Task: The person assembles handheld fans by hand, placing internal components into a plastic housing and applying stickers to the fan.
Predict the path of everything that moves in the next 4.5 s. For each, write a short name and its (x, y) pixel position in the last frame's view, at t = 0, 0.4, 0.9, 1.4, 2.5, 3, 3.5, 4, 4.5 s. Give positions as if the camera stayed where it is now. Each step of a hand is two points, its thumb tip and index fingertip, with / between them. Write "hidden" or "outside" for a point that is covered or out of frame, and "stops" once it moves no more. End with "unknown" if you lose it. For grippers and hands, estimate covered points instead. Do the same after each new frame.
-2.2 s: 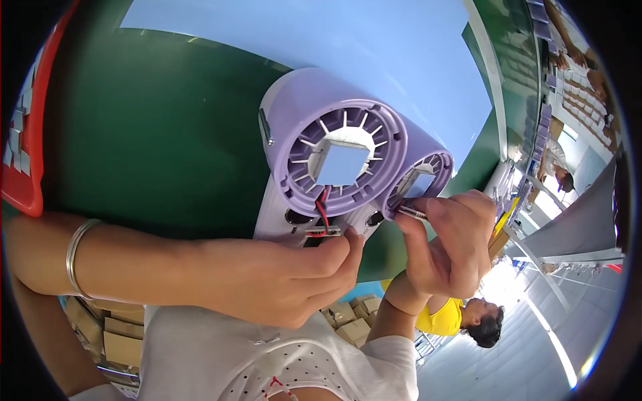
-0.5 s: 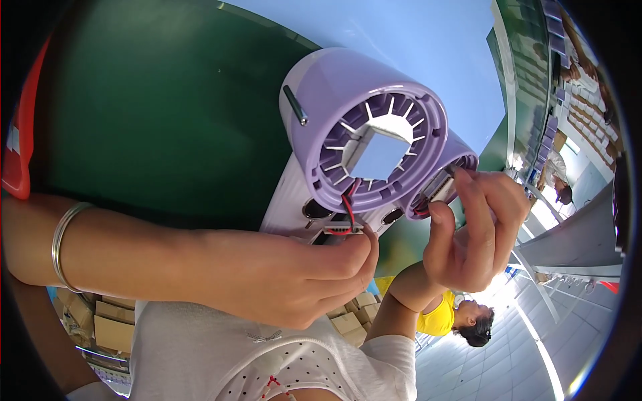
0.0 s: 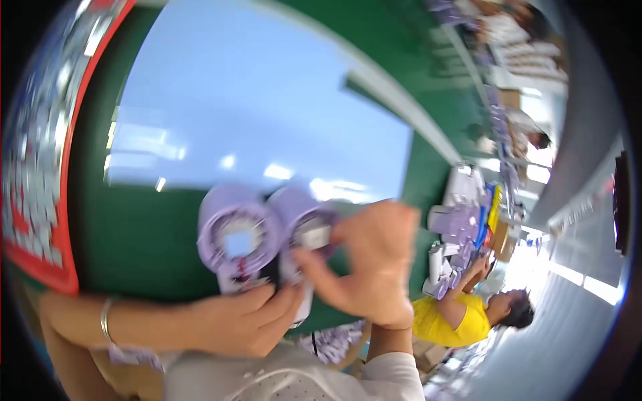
purple handheld fan: (239, 251) (239, 251) (239, 251) (239, 251) (267, 252) (270, 246) (280, 256) (262, 248) (274, 267)
white square wired cooling chip: (251, 284) (251, 284) (251, 284) (251, 284) (290, 299) hidden hidden hidden hidden
white square wired cooling chip: (316, 237) (297, 227) (290, 231) (319, 237) (301, 256) hidden hidden hidden hidden
left hand: (277, 320)/(289, 299) (275, 310)/(289, 295) (265, 319)/(288, 299) (277, 326)/(293, 297) (250, 272)/(246, 273) (240, 244)/(233, 244) (247, 236)/(241, 231) (233, 239)/(225, 231) (246, 243)/(239, 233)
right hand: (308, 251)/(341, 240) (293, 236)/(319, 242) (284, 235)/(310, 244) (307, 244)/(338, 251) (291, 297)/(305, 307) (287, 333)/(314, 331) (280, 309)/(285, 293) (305, 255)/(274, 241) (269, 268)/(285, 260)

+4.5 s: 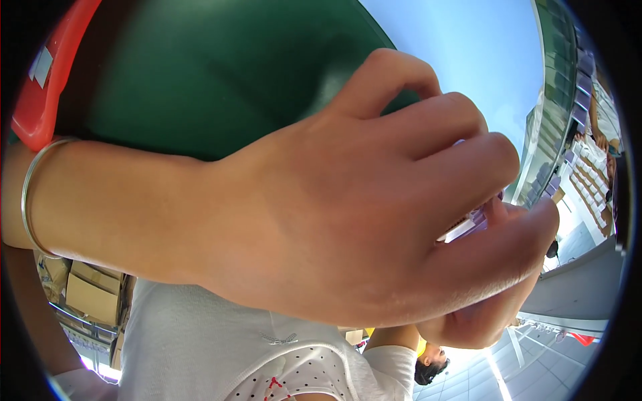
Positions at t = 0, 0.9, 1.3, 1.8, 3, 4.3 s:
purple handheld fan: (463, 225) (401, 213) (421, 175) (437, 182) (307, 138) (295, 146)
white square wired cooling chip: hidden (434, 203) hidden hidden (318, 79) (306, 109)
left hand: (419, 166)/(453, 157) (419, 221)/(468, 215) (386, 223)/(493, 196) (422, 221)/(498, 197) (310, 140)/(426, 98) (303, 163)/(380, 124)
right hand: (434, 216)/(472, 221) (422, 196)/(443, 222) (416, 219)/(467, 203) (435, 214)/(474, 185) (397, 194)/(472, 188) (391, 203)/(468, 194)

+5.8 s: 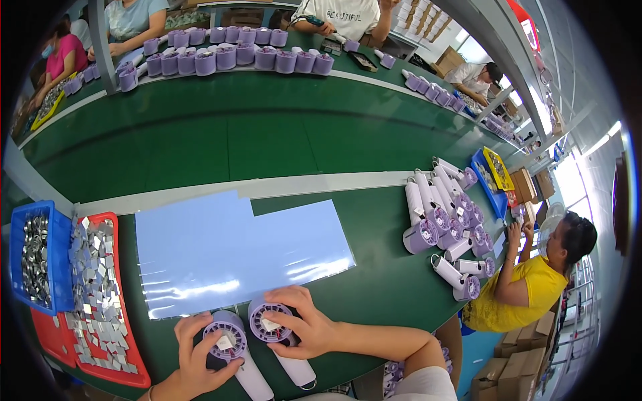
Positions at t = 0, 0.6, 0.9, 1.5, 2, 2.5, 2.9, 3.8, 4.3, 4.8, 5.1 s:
purple handheld fan: (236, 356) (240, 357) (242, 353) (256, 351) (241, 338) stops
purple handheld fan: (282, 341) (283, 341) (282, 339) (279, 339) (274, 327) stops
white square wired cooling chip: (225, 342) (228, 343) (231, 343) (245, 336) (229, 336) stops
left hand: (237, 360)/(217, 331) (239, 360)/(222, 336) (243, 358)/(226, 336) (262, 350)/(244, 324) (133, 333)/(125, 321) (44, 244)/(37, 235) (39, 247)/(37, 238) (361, 382)/(362, 354) (278, 397)/(278, 373) (299, 375)/(309, 353) (293, 377)/(301, 350)
right hand: (271, 341)/(263, 314) (273, 342)/(268, 316) (280, 341)/(286, 316) (279, 332)/(285, 289) (304, 320)/(311, 276) (301, 328)/(306, 302) (305, 314)/(309, 283) (307, 222)/(304, 205) (306, 217)/(303, 201) (263, 202)/(264, 184) (262, 200)/(263, 191)

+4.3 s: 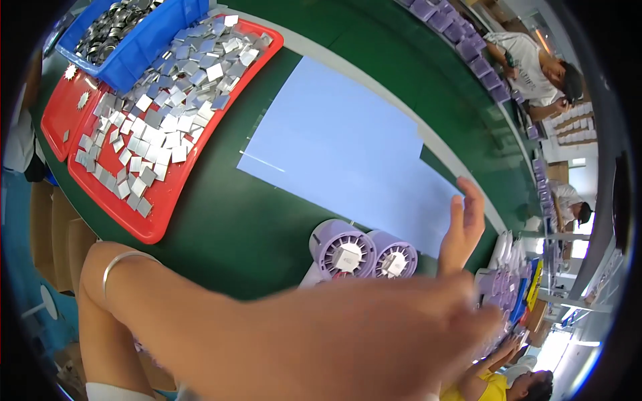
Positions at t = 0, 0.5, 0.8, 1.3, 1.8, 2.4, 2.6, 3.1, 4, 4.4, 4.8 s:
small blue square sticker: hidden hidden hidden hidden (412, 140) (450, 155) (456, 178) (425, 239) (389, 279) (394, 276) (395, 276)
left hand: (418, 362)/(441, 330) (340, 335)/(370, 318) (329, 332)/(360, 310) (323, 333)/(349, 311) (326, 334)/(349, 313) (319, 352)/(345, 338) (317, 345)/(336, 333) (312, 341)/(331, 333) (319, 349)/(337, 336) stops
right hand: (456, 195)/(460, 181) (419, 153)/(427, 140) (419, 150)/(423, 143) (414, 143)/(413, 141) (412, 145)/(413, 144) (457, 155)/(456, 153) (454, 185)/(458, 178) (427, 244)/(435, 233) (391, 281)/(412, 279) (397, 278)/(418, 278) (396, 278)/(419, 281)

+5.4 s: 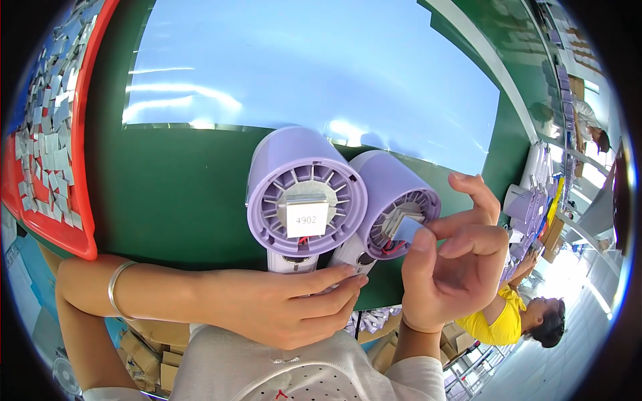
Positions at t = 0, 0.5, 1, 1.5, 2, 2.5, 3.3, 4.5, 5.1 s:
small blue square sticker: hidden hidden hidden (431, 26) (435, 21) (505, 120) (331, 218) (312, 220) (314, 216)
left hand: (316, 312)/(336, 295) (315, 310)/(334, 294) (316, 307)/(335, 292) (322, 306)/(336, 290) (326, 305)/(336, 288) (332, 305)/(346, 289) (339, 316)/(346, 288) (331, 307)/(347, 290) (332, 308)/(344, 288)
right hand: (406, 229)/(441, 247) (407, 224)/(440, 229) (430, 199)/(453, 175) (421, 34)/(435, 20) (436, 21)/(437, 21) (514, 125)/(517, 106) (362, 214)/(393, 203) (361, 212)/(386, 209) (343, 214)/(377, 194)

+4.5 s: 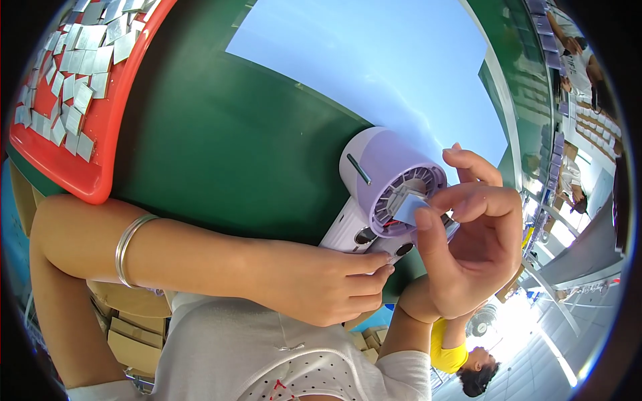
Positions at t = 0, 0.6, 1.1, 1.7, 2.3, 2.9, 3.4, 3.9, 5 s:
left hand: (343, 296)/(361, 280) (343, 297)/(357, 279) (86, 69)/(80, 34) unknown
right hand: (423, 212)/(456, 212) (411, 210)/(450, 201) (476, 201)/(485, 196) (441, 219)/(445, 217) (423, 214)/(434, 214) (417, 209)/(427, 207) (412, 205)/(422, 203) (434, 221)/(466, 218) (424, 269)/(471, 235)

